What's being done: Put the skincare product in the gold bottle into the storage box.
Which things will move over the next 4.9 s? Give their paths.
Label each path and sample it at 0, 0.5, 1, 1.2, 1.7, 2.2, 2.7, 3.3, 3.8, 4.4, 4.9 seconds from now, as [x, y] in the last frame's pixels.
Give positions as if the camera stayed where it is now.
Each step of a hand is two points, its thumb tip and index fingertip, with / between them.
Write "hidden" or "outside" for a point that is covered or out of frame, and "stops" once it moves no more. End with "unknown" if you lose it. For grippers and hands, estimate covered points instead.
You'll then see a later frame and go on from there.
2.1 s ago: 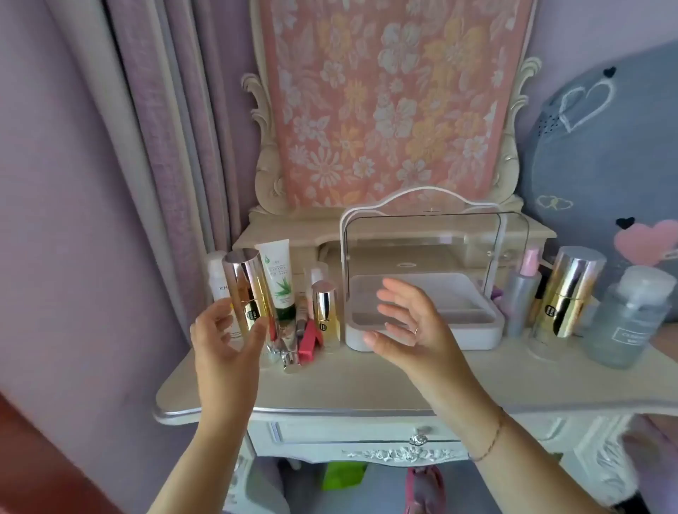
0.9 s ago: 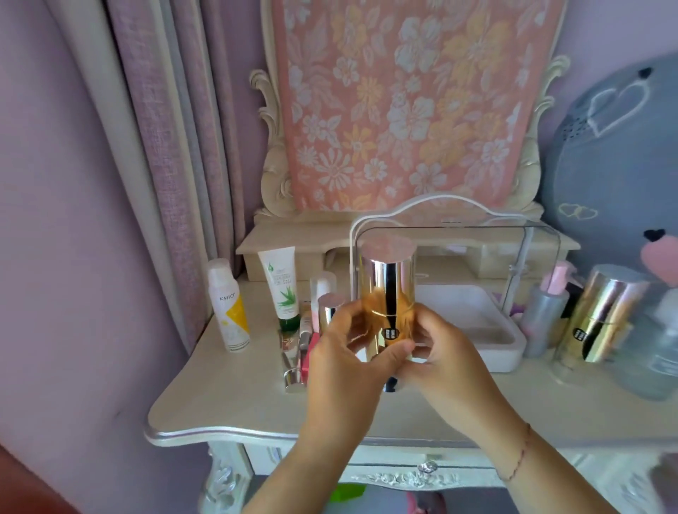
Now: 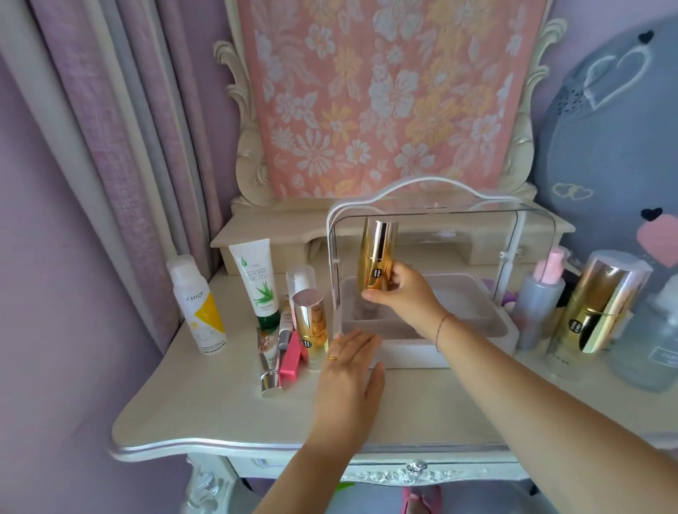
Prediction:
tall slim gold bottle: [375, 265] [358, 264] stops
wide gold bottle: [593, 313] [593, 313] [593, 313] [593, 313] [609, 316] [631, 347] [424, 279] [388, 270] [373, 270] stops
small gold bottle: [311, 327] [311, 327] [311, 327] [311, 327] [311, 327] [311, 327] [311, 327] [311, 327] [311, 327] [317, 332] [391, 278]
left hand: [377, 362]/[379, 341] [378, 362]/[378, 339] [387, 361]/[381, 336] [466, 360]/[453, 326] [582, 348]/[579, 314] [575, 384]/[567, 342] [401, 374]/[400, 335] [403, 372]/[401, 334] [373, 356]/[370, 329] [319, 325]/[310, 307] [362, 346]/[360, 323]
right hand: [360, 293]/[367, 268] [346, 289]/[355, 275] [409, 300]/[422, 273] [511, 338]/[525, 318] [571, 344]/[597, 318] [552, 366]/[573, 336] [405, 298]/[413, 271] [384, 285]/[388, 266] [388, 283]/[402, 264] [307, 337]/[312, 318] [383, 280]/[389, 267]

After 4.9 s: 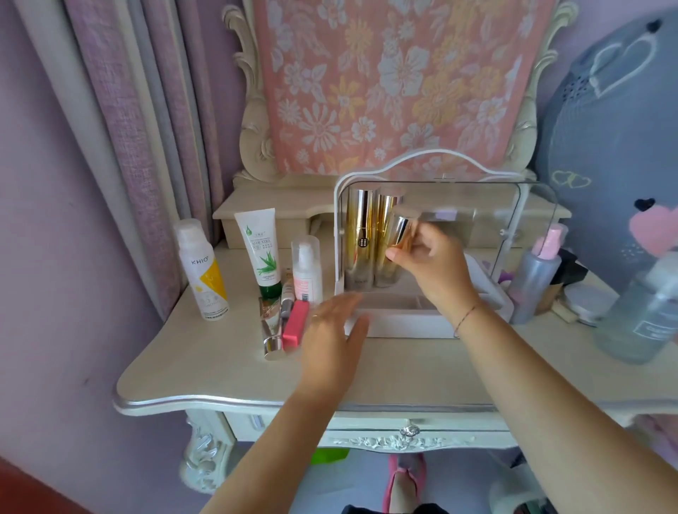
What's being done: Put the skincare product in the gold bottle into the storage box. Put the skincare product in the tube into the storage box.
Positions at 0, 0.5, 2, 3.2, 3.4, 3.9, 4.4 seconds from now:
small gold bottle: [396, 247] [385, 259] [374, 281] stops
silver and orange tube: [271, 326] [271, 326] [268, 314] [369, 237] [357, 254] [353, 255] [350, 256]
left hand: [365, 313]/[363, 291] [364, 326]/[370, 308] [254, 343]/[264, 333] [347, 296]/[347, 282] [346, 302]/[349, 293] [344, 305]/[348, 289] [279, 283]/[269, 275]
right hand: [387, 251]/[393, 239] [376, 268]/[391, 253] [280, 339]/[284, 334] [369, 244]/[371, 242] [363, 255]/[362, 256] [364, 258]/[364, 268] [373, 274]/[375, 269]

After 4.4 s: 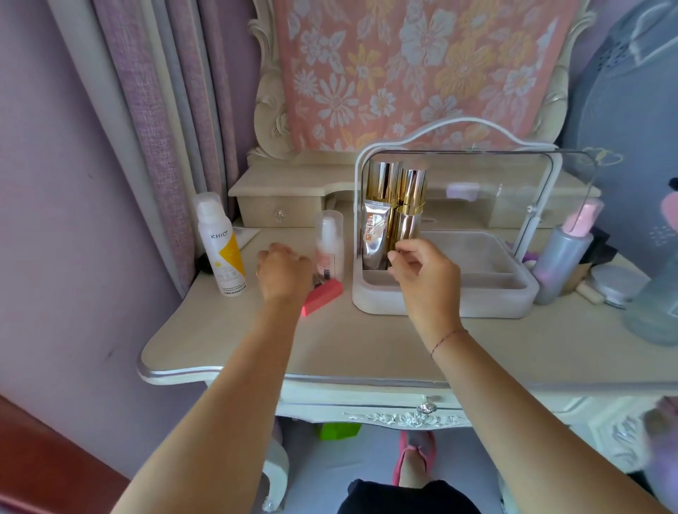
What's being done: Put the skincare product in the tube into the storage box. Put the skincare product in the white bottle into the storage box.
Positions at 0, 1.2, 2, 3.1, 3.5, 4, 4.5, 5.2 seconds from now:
white and yellow BB cream tube: [315, 277] [399, 222] [393, 233] stops
white and yellow spray bottle: [220, 245] [220, 245] [220, 245] [219, 242] [219, 240] [346, 252] [462, 217] [435, 218]
left hand: [296, 260]/[286, 252] [376, 274]/[371, 263] [373, 302]/[376, 286] [249, 260]/[204, 251] [239, 261]/[230, 257] [356, 293]/[352, 265] [411, 305]/[409, 286] [409, 305]/[413, 286]
right hand: [394, 251]/[395, 246] [388, 228]/[382, 226] [402, 218]/[405, 215] [388, 259]/[401, 252] [309, 276]/[320, 266] [335, 287]/[342, 257] [449, 234]/[456, 226] [420, 234]/[429, 229]

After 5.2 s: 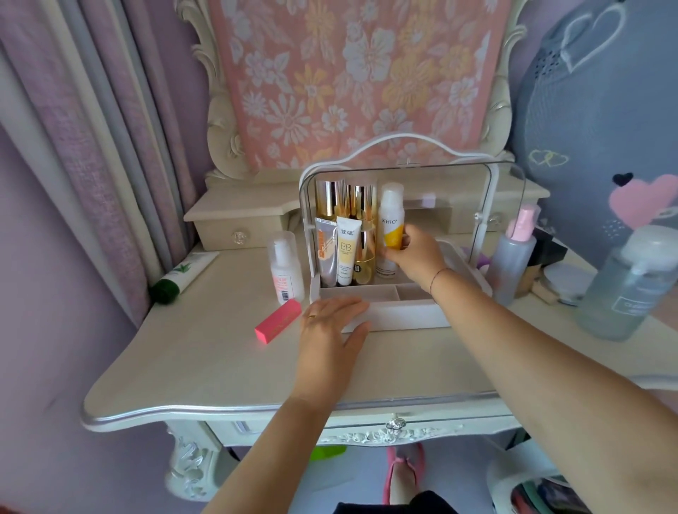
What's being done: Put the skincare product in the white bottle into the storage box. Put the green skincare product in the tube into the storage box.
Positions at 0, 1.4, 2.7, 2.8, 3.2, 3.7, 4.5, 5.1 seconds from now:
white and yellow spray bottle: [390, 230] [391, 192] stops
white aloe tube with green cap: [185, 274] [185, 274] [185, 274] [185, 274] [185, 274] [177, 270] [204, 277] [294, 292]
frosted bottle with pink cap: [513, 256] [512, 251] [390, 240] stops
left hand: [365, 322]/[368, 302] [379, 310]/[384, 296] [380, 310]/[386, 296] [380, 312]/[385, 297] [307, 302]/[309, 282] [182, 290]/[169, 276] [203, 322]/[177, 291] [315, 354]/[297, 317]
right hand: [377, 247]/[387, 240] [488, 251]/[523, 243] [378, 261]/[394, 250] [378, 262]/[393, 251] [346, 277]/[354, 266] [256, 306]/[261, 290] [214, 302]/[242, 287] [322, 308]/[314, 298]

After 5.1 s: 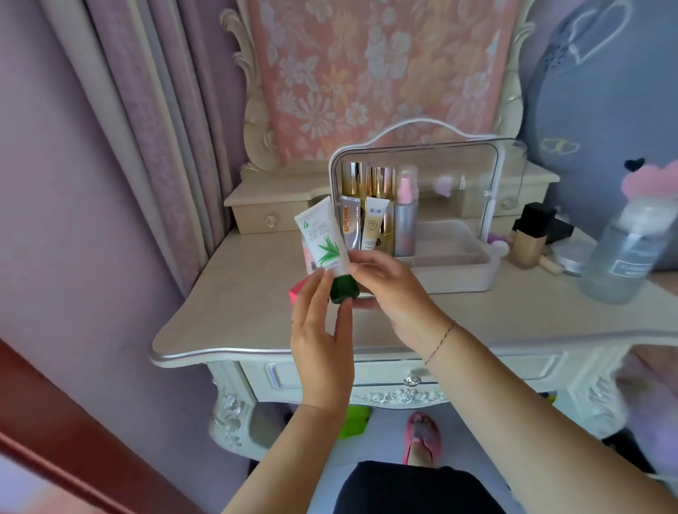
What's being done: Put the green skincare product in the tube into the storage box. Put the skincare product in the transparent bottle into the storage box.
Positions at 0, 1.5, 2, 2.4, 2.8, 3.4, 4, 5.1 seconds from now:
white aloe tube with green cap: [327, 247] [429, 208] [432, 196] stops
transparent cleansing water bottle: [626, 251] [626, 251] [626, 251] [626, 251] [622, 251] [460, 201] [450, 212] [458, 201]
square foundation bottle with black cap: [532, 235] [532, 235] [532, 235] [532, 235] [532, 235] [532, 235] [532, 235] [535, 214]
left hand: [344, 299]/[330, 268] [403, 278]/[402, 266] [402, 283]/[400, 268] [468, 292]/[470, 271] [481, 288]/[478, 266] [435, 294]/[440, 267] [435, 287]/[445, 261] [436, 286]/[437, 268]
right hand: [349, 264]/[342, 258] [414, 241]/[422, 232] [432, 237]/[448, 224] [587, 259]/[631, 255] [585, 263]/[628, 251] [442, 221]/[467, 205] [437, 232]/[466, 221] [490, 235]/[499, 241]

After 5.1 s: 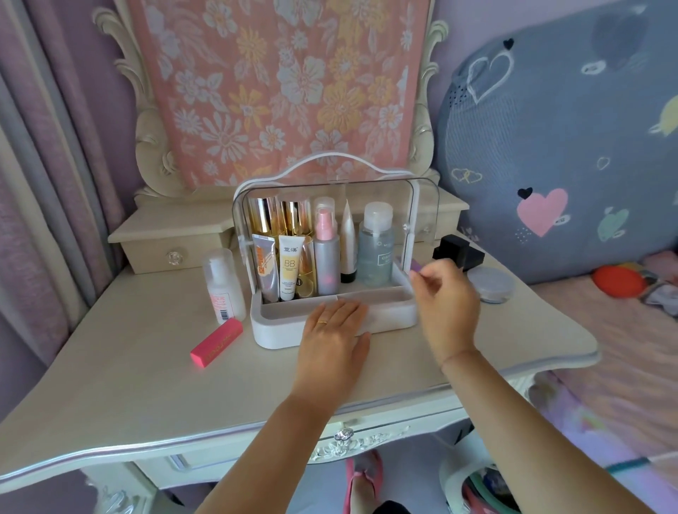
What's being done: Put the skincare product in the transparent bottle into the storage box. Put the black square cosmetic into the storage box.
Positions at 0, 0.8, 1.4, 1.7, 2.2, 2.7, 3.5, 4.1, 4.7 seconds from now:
square foundation bottle with black cap: [451, 252] [420, 256] [347, 264] [347, 265] [354, 259] stops
round translucent powder jar: [490, 284] [490, 284] [490, 284] [490, 284] [485, 281] [482, 273] [379, 275] [371, 267] [376, 271]
left hand: [362, 331]/[363, 309] [346, 331]/[346, 308] [345, 332]/[346, 309] [345, 334]/[346, 308] [348, 331]/[345, 309] [349, 330]/[345, 307] [366, 275]/[369, 268] [353, 276]/[359, 274] [332, 321]/[337, 309]
right hand: [412, 272]/[421, 278] [410, 254]/[426, 262] [341, 252]/[360, 259] [346, 265]/[357, 269] [466, 283]/[488, 266] [462, 284]/[500, 246] [357, 286]/[394, 247] [372, 257]/[371, 240] [376, 264]/[375, 248]

